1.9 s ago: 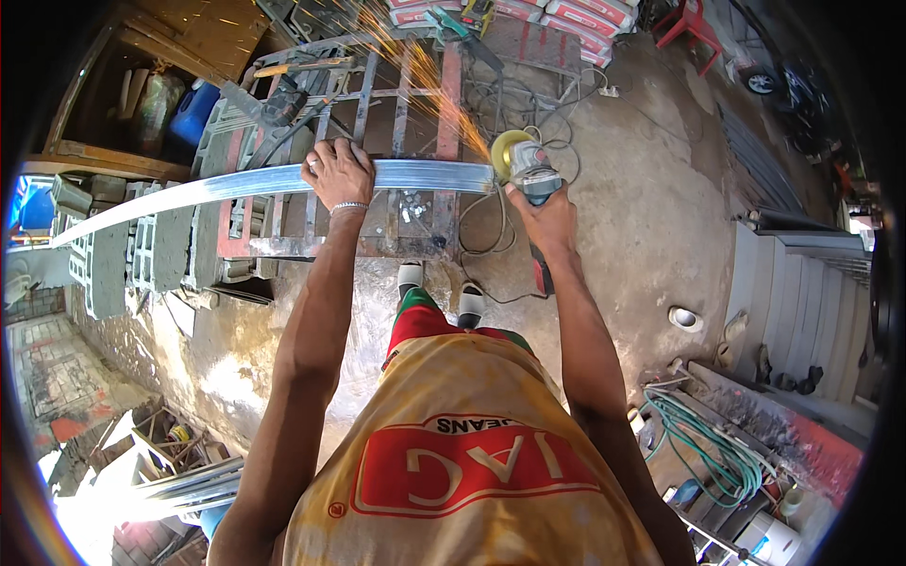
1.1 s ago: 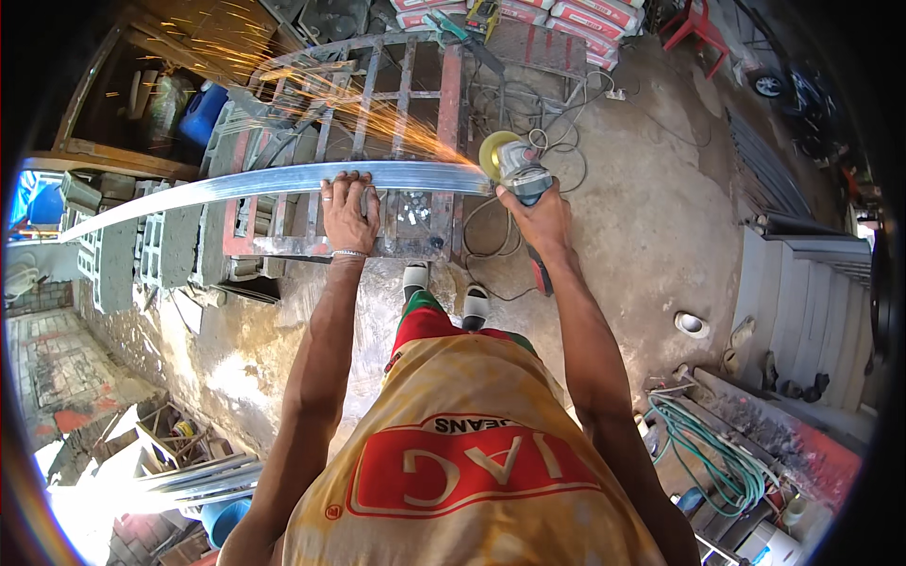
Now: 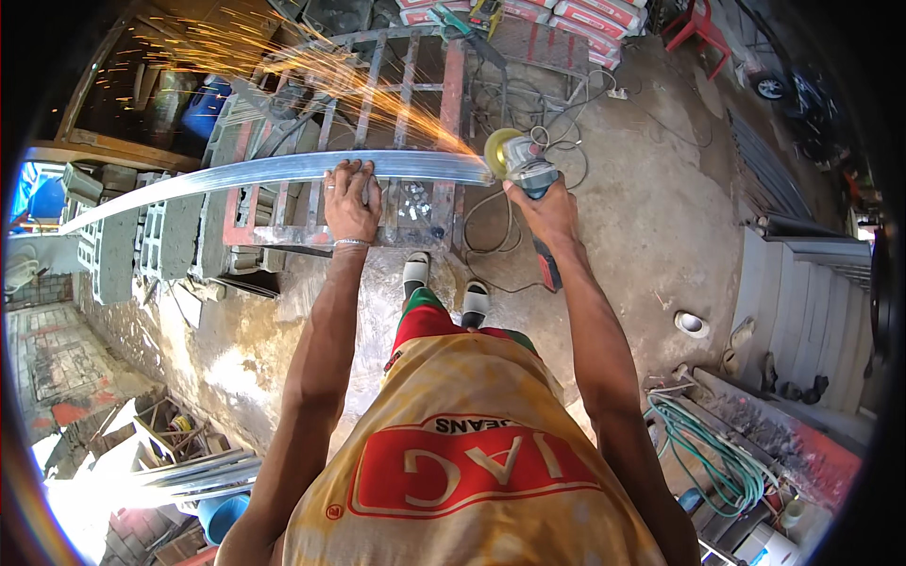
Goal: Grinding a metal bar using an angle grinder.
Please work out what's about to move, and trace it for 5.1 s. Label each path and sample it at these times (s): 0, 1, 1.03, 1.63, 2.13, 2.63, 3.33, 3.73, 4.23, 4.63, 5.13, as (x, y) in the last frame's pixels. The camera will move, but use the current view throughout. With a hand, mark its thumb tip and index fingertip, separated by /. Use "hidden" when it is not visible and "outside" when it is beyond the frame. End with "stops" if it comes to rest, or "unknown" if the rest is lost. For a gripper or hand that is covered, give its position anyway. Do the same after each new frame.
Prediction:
angle grinder with yellow disc: (532, 174) (549, 199) (553, 204) (560, 213) (541, 176) (541, 174) (553, 171) (539, 169) (540, 168) (548, 164) (537, 175)
left hand: (372, 180)/(370, 163) (370, 184)/(370, 159) (369, 185)/(369, 158) (360, 172)/(367, 150) (372, 175)/(360, 149) stops
right hand: (507, 187)/(541, 181) (521, 202)/(546, 193) (524, 205)/(549, 197) (535, 211)/(559, 210) (511, 182)/(547, 181) (511, 183)/(548, 180) (521, 175)/(561, 178) (510, 176)/(547, 173) (516, 177)/(544, 174) (523, 175)/(554, 175) (513, 185)/(549, 180)

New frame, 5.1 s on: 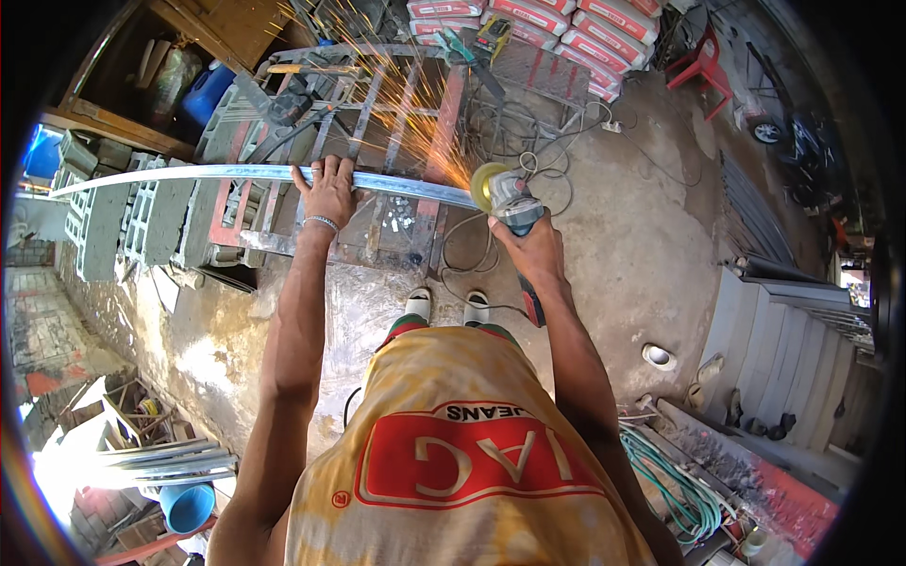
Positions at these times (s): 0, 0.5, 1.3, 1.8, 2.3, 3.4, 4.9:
left hand: (360, 192)/(349, 167) (359, 191)/(349, 166) (361, 192)/(349, 165) (360, 191)/(348, 165) (368, 190)/(348, 165) (375, 166)/(349, 161) (360, 185)/(367, 171)
right hand: (493, 220)/(529, 217) (496, 221)/(530, 217) (495, 212)/(528, 209) (493, 216)/(532, 209) (497, 212)/(535, 207) (495, 214)/(524, 208) (517, 213)/(516, 221)

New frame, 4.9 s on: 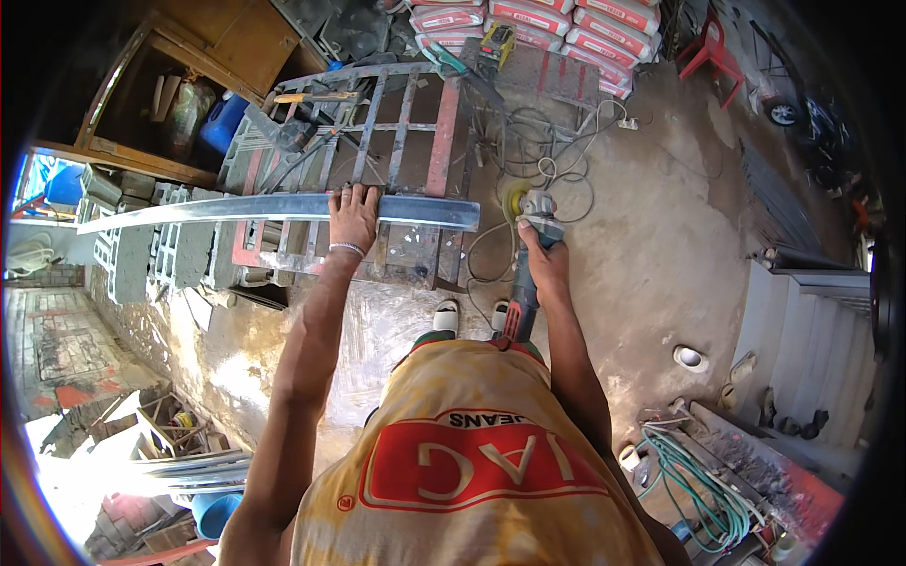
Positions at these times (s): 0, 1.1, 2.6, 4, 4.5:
angle grinder with yellow disc: (537, 233) (506, 246) (504, 240) stops
right hand: (520, 223)/(523, 231) (503, 217)/(498, 227) (498, 220)/(495, 223) (499, 212)/(494, 223) (500, 212)/(494, 229)

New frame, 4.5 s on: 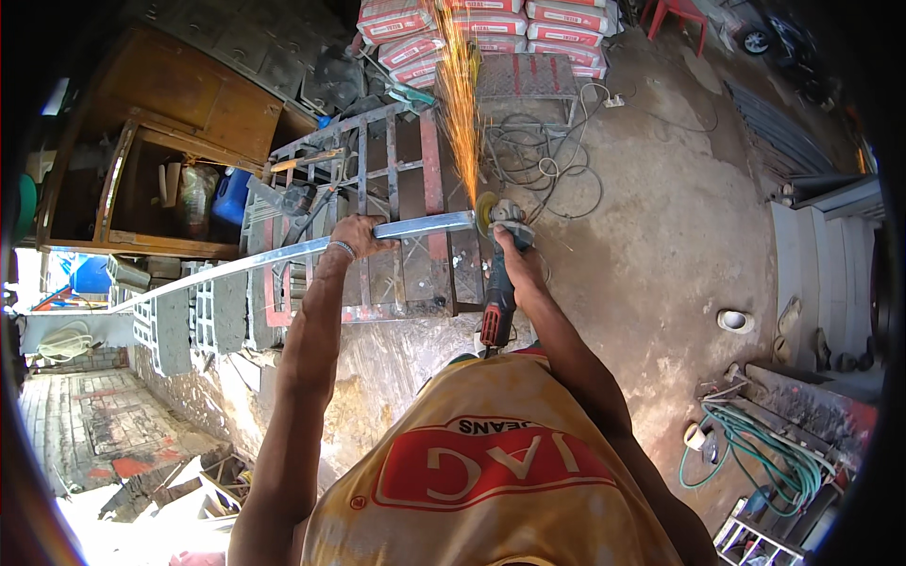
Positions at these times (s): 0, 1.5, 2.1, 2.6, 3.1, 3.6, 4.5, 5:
angle grinder with yellow disc: (503, 250) (502, 248) (501, 244) (499, 242) (501, 242) (498, 237) (498, 232) (497, 240)
right hand: (496, 225)/(497, 243) (496, 225)/(498, 240) (495, 220)/(499, 236) (493, 219)/(493, 235) (493, 221)/(497, 231) (491, 215)/(491, 229) (489, 209)/(490, 223) (492, 215)/(492, 231)

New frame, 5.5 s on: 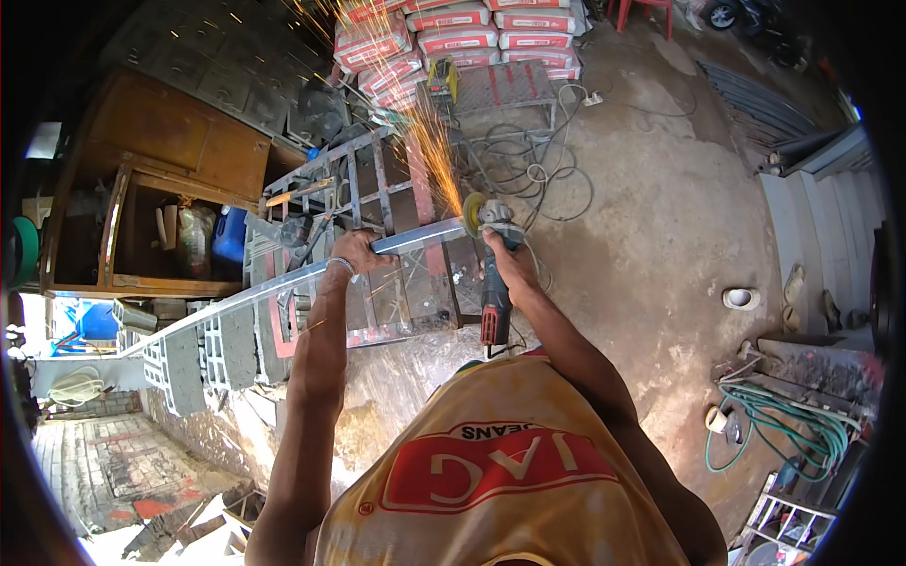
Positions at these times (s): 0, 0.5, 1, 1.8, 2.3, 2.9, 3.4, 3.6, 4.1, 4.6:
left hand: (393, 261)/(380, 248) (395, 264)/(377, 250) (406, 250)/(384, 245) (398, 236)/(381, 246) stops

